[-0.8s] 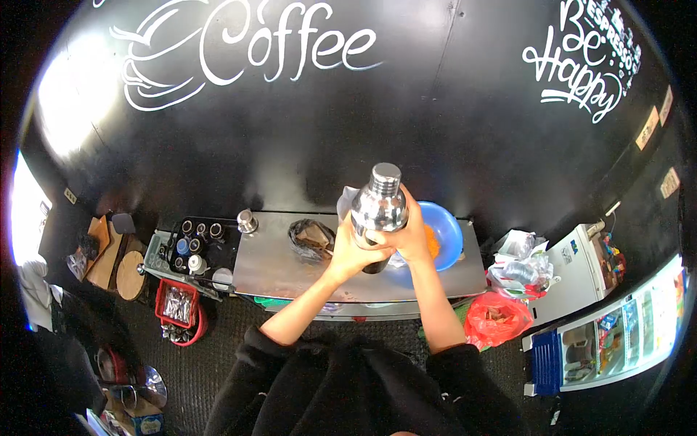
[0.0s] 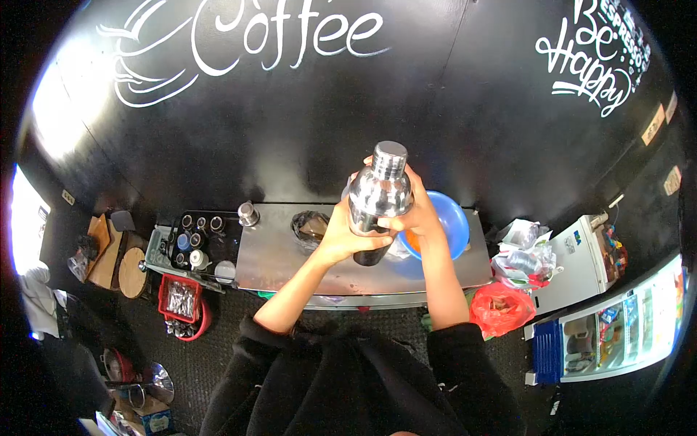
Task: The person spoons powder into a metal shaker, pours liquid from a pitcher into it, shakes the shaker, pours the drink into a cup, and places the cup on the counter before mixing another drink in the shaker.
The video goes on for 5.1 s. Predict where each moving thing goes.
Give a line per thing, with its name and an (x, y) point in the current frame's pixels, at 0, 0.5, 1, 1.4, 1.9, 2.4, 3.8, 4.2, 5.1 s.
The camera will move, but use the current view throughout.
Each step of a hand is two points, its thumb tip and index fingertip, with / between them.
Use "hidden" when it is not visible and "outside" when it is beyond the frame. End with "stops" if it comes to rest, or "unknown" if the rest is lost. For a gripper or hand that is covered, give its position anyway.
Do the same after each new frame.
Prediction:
stainless steel cocktail shaker: (379, 202) (364, 197) (383, 164) (332, 170) (304, 186) (303, 222) (339, 167) (352, 172) (295, 206)
left hand: (388, 242)/(383, 195) (378, 231)/(357, 188) (291, 215)/(255, 180) (220, 185)/(207, 166) (226, 178)/(224, 163) (239, 195)/(271, 188) (269, 188)/(302, 198) (262, 182)/(289, 191) (269, 202)/(291, 210)
right hand: (380, 226)/(373, 159) (352, 219)/(369, 159) (399, 158)/(390, 146) (340, 168)/(332, 157) (319, 175)/(312, 167) (337, 189)/(324, 172) (349, 165)/(335, 148) (345, 179)/(365, 148) (296, 210)/(326, 178)

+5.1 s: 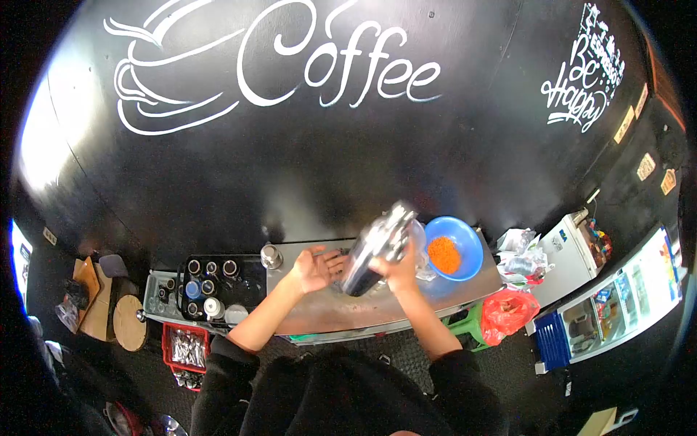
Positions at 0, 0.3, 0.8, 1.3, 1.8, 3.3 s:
stainless steel cocktail shaker: (378, 249) (386, 252) (388, 246) (385, 245) (370, 244) (314, 281)
left hand: (325, 245)/(344, 251) (327, 252)/(348, 257) (329, 256)/(349, 266) (314, 253)/(337, 260) (313, 254)/(339, 260) (320, 306)/(310, 277)
right hand: (386, 253)/(400, 219) (402, 255)/(403, 224) (397, 241)/(410, 222) (421, 225)/(405, 212) (373, 246)/(373, 235) (306, 295)/(308, 266)

